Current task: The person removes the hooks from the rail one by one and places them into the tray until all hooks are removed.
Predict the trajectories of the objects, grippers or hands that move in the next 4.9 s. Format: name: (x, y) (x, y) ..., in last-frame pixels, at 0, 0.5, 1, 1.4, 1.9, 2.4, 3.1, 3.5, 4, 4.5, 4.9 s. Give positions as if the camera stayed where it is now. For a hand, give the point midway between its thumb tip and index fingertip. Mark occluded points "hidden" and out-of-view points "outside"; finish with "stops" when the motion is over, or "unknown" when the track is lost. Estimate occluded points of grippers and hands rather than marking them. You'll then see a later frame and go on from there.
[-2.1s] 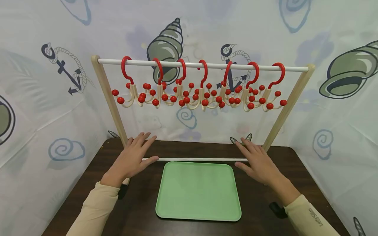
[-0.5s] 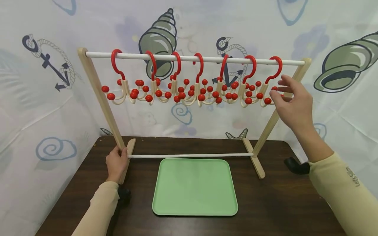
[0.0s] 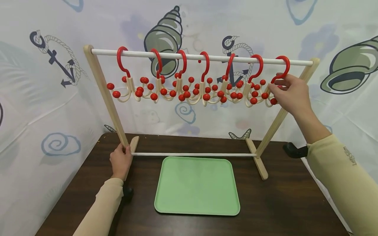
cream multi-prong hanger with red hook: (268, 90) (269, 90) (276, 86) (283, 83) (290, 93) (274, 126) (232, 164) (225, 167) stops
right hand: (267, 80) (266, 81) (274, 77) (281, 74) (289, 86) (270, 122) (227, 159) (219, 163) (218, 164) stops

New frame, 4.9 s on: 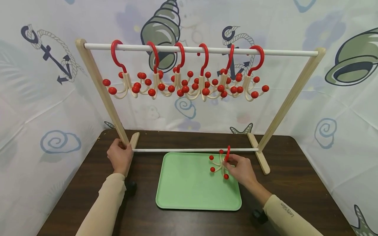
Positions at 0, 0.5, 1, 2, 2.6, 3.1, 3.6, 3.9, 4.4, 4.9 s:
cream multi-prong hanger with red hook: (247, 82) (247, 82) (247, 82) (247, 82) (248, 82) (253, 79) (260, 82) (263, 87) (271, 115) (253, 166)
right hand: (218, 161) (225, 158) (253, 122) (242, 79) (243, 76) (249, 72) (256, 75) (259, 82) (267, 111) (250, 163)

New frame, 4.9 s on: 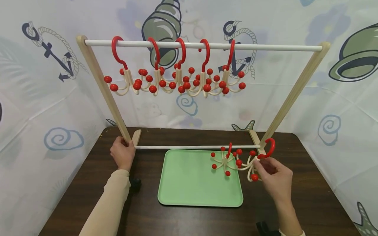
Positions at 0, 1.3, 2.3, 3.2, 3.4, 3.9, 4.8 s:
cream multi-prong hanger with red hook: (254, 163) (228, 183) stops
right hand: (251, 160) (224, 179) (236, 175) (238, 94) (228, 76) (218, 73) (224, 66)

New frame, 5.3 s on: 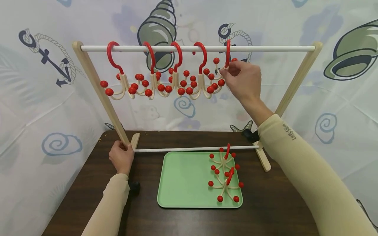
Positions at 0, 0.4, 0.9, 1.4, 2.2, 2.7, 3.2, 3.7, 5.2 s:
cream multi-prong hanger with red hook: (225, 73) (237, 68) (247, 82) (225, 120) (200, 155) (203, 158) (205, 160) stops
right hand: (219, 67) (232, 61) (242, 76) (219, 116) (195, 152) (199, 155) (203, 157) (203, 159) (210, 121)

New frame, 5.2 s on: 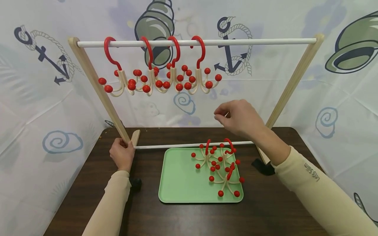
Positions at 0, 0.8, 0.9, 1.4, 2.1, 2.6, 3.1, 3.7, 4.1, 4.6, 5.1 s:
cream multi-prong hanger with red hook: (198, 75) (198, 75) (198, 75) (197, 75) (202, 74) (207, 68) (215, 89) (200, 159) (199, 176) (204, 179) (206, 182)
right hand: (210, 117) (201, 67) (200, 67) (193, 74) (197, 71) (201, 64) (208, 85) (195, 155) (193, 172) (197, 175) (199, 178)

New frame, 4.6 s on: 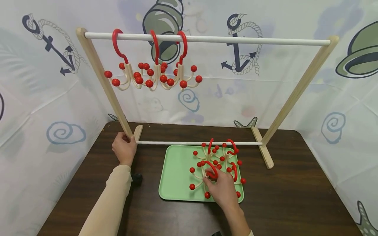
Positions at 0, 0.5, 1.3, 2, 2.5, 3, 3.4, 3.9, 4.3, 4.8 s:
right hand: (199, 175) (201, 177) (202, 177) (206, 177) (218, 174) (216, 150) (206, 105) (188, 70) (178, 70) (175, 71)

